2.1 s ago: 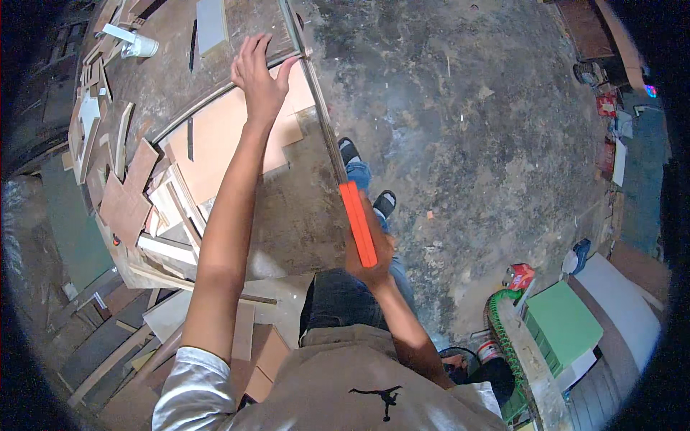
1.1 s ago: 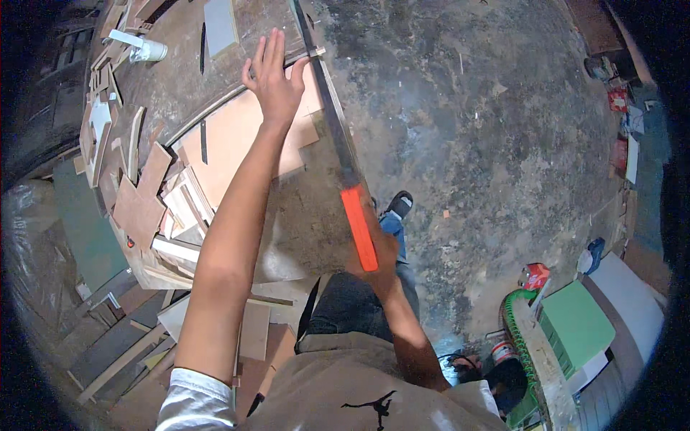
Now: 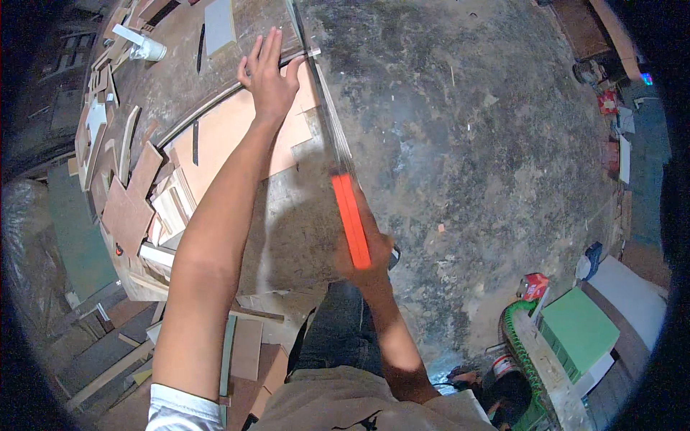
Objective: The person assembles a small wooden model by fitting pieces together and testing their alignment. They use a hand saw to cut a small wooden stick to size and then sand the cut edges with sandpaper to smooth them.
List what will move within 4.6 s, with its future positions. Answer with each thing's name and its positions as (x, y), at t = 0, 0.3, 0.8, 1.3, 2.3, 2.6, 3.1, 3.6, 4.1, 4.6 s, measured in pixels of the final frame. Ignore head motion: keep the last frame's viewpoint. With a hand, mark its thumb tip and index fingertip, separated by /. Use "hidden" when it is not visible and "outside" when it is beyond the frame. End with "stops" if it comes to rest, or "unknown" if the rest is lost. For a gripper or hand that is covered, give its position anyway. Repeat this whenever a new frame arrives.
hand saw with orange handle: (334, 157) (340, 169) (344, 164) (340, 175) (337, 129) (335, 128) (332, 109) stops
left hand: (301, 59)/(282, 31) (302, 59)/(281, 31) (300, 61)/(280, 33) (301, 59)/(281, 32) (304, 61)/(284, 30) (304, 60)/(285, 29) (305, 58)/(288, 29) (309, 62)/(290, 30) (323, 129)/(280, 93) (319, 122)/(291, 91)
right hand: (347, 229)/(359, 190) (348, 244)/(361, 204) (354, 238)/(367, 196) (356, 248)/(368, 209) (347, 210)/(360, 165) (346, 209)/(361, 166) (345, 187)/(358, 144) (340, 181)/(351, 143) (350, 173)/(360, 134) (351, 167)/(361, 124)

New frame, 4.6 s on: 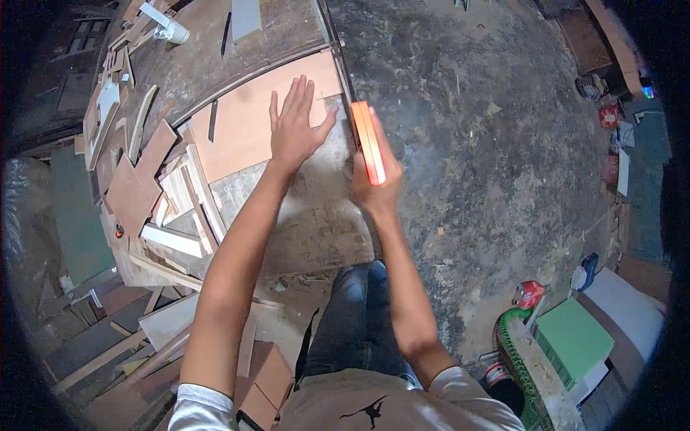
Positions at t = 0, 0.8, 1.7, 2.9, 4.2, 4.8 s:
hand saw with orange handle: (353, 97) (350, 92) (354, 98) (352, 99) (354, 121) (354, 119)
left hand: (334, 112)/(311, 81) (327, 53)/(308, 24) (328, 52)/(313, 24) stops
right hand: (365, 152)/(377, 111) (360, 155)/(370, 114) (367, 167)/(373, 137) (363, 165)/(376, 129) (360, 183)/(373, 142) (358, 188)/(373, 150)

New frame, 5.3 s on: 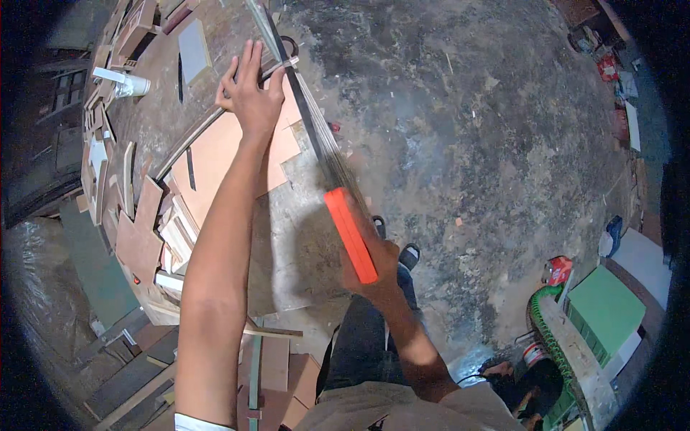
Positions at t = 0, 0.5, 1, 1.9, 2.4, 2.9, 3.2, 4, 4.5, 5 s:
hand saw with orange handle: (325, 166) (309, 116) (302, 104) (306, 101) (360, 117) (450, 154) (447, 130) (441, 92) (436, 103) (430, 109)
left hand: (284, 70)/(261, 44) (282, 74)/(257, 47) (283, 77)/(258, 47) (281, 75)/(261, 44) (285, 72)/(263, 46) (285, 69)/(264, 45) (400, 112)/(394, 99) (371, 154)/(373, 153) (368, 113)/(367, 106) (353, 149)/(346, 148)
right hand: (349, 248)/(356, 205) (328, 189)/(332, 137) (328, 184)/(329, 134) (330, 179)/(333, 130) (382, 193)/(393, 158) (476, 232)/(483, 197) (478, 186)/(478, 162) (463, 115)/(463, 111) (462, 123)/(463, 120) (453, 122)/(454, 118)

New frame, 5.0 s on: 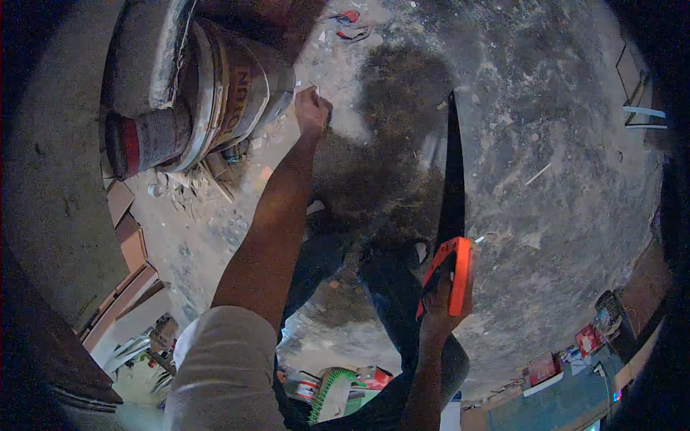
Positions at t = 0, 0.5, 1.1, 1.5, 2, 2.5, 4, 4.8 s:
hand saw with orange handle: (454, 210) (448, 207) (438, 204) (441, 200) (439, 194) (450, 199) hidden hidden
left hand: (319, 98)/(313, 88) (326, 105)/(319, 95) (332, 99)/(315, 86) (331, 98)/(321, 87) (356, 19)/(352, 9) (373, 20)/(370, 18) unknown
right hand: (446, 276)/(457, 265) (439, 276)/(453, 265) (432, 273)/(450, 261) (431, 268)/(457, 251) (424, 266)/(447, 241) (428, 275)/(454, 247) unknown

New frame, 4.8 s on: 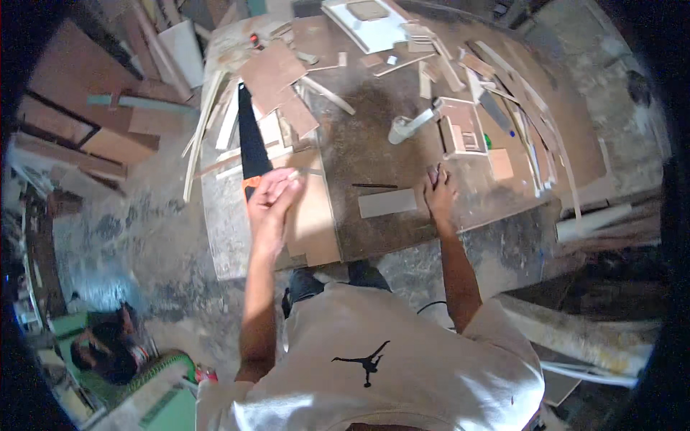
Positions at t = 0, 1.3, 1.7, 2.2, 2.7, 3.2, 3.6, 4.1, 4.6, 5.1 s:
small cut wooden piece: (295, 175) (273, 199) (259, 216) (271, 218) (267, 216) (263, 213) (255, 220) (259, 213) (255, 200) (252, 205)
sanding block wrapped in maroon sandpaper: (436, 175) (275, 240) (274, 255) (264, 267) (252, 266) (237, 269) (223, 280) (227, 268) (215, 248) (220, 269)
left hand: (294, 186)/(288, 173) (266, 212)/(257, 203) (262, 226)/(251, 216) (267, 228)/(261, 218) (263, 221)/(254, 212) (257, 220)/(252, 210) (251, 227)/(245, 222) (247, 221)/(244, 211) (235, 210)/(239, 197) (240, 214)/(241, 201)
right hand: (426, 181)/(445, 166) (298, 225)/(304, 160) (321, 206)/(302, 163) (300, 238)/(284, 177) (291, 230)/(276, 177) (287, 218)/(271, 171) (287, 220)/(260, 177) (281, 217)/(261, 171) (286, 197)/(258, 159) (283, 204)/(261, 159)

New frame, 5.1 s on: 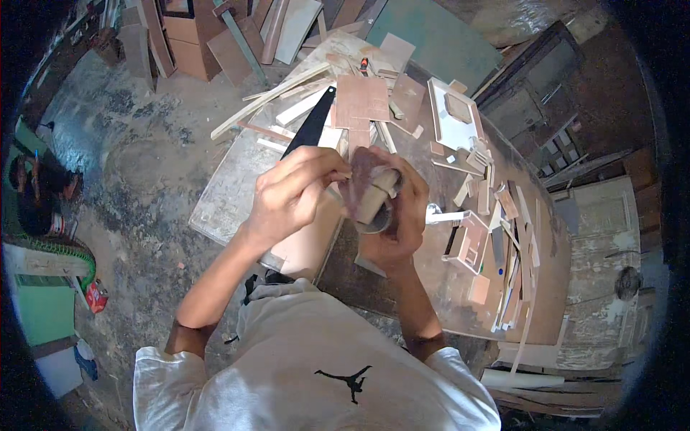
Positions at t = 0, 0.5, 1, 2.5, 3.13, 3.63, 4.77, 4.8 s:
small cut wooden piece: (345, 176) (368, 189) (325, 154) (341, 195) (343, 194) (345, 194) (329, 182) (330, 183)
sanding block wrapped in maroon sandpaper: (370, 190) (376, 170) (368, 175) (365, 187) (361, 189) (359, 183) (352, 180) (352, 181)
left hand: (325, 174)/(342, 166) (348, 185)/(356, 171) (315, 164)/(321, 142) (333, 203)/(330, 183) (332, 204)/(334, 194) (335, 209)/(339, 198) (322, 193)/(324, 176) (322, 193)/(324, 177)
right hand: (361, 197)/(389, 151) (357, 190)/(400, 152) (350, 198)/(389, 159) (353, 204)/(384, 168) (347, 210)/(369, 171) (348, 202)/(369, 165) (347, 196)/(364, 162) (347, 196)/(363, 163)

